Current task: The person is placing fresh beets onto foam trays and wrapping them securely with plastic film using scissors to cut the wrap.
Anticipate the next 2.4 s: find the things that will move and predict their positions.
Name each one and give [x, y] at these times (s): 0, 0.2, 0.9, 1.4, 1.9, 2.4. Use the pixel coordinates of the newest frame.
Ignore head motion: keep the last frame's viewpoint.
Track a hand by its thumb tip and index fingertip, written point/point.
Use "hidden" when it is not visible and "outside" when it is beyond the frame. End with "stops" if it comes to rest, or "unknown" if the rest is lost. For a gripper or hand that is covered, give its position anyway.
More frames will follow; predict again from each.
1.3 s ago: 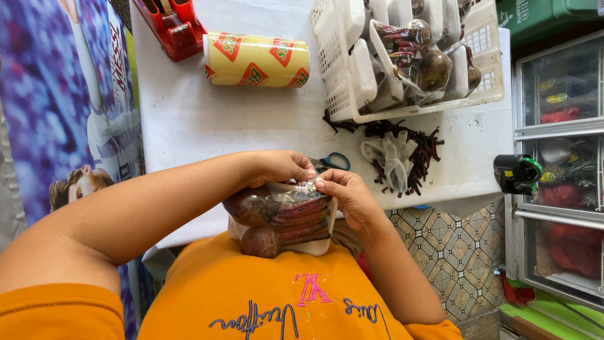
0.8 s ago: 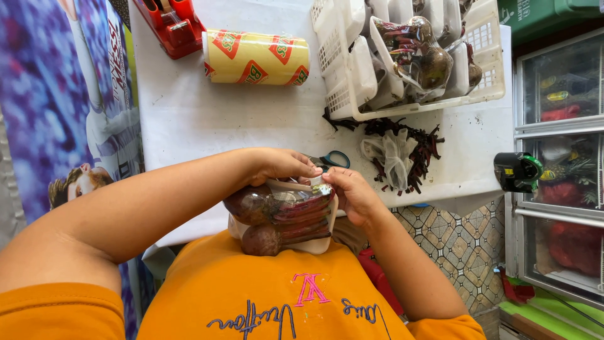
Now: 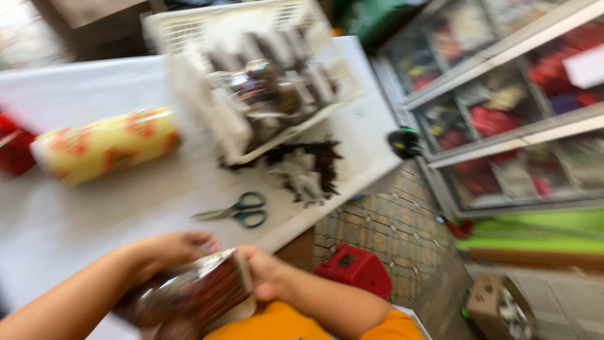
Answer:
film-wrapped white foam tray of beets: [193, 297] [208, 276] [189, 272] [186, 218] [161, 233] [162, 237]
left hand: [213, 259]/[217, 258] [216, 253]/[212, 251] [212, 228]/[196, 248] [171, 212]/[176, 202] [174, 274]/[180, 234] [183, 278]/[186, 231]
right hand: [230, 264]/[219, 268] [222, 245]/[213, 245] [226, 207]/[197, 228] [220, 186]/[183, 221] [194, 212]/[170, 196] [221, 217]/[209, 201]

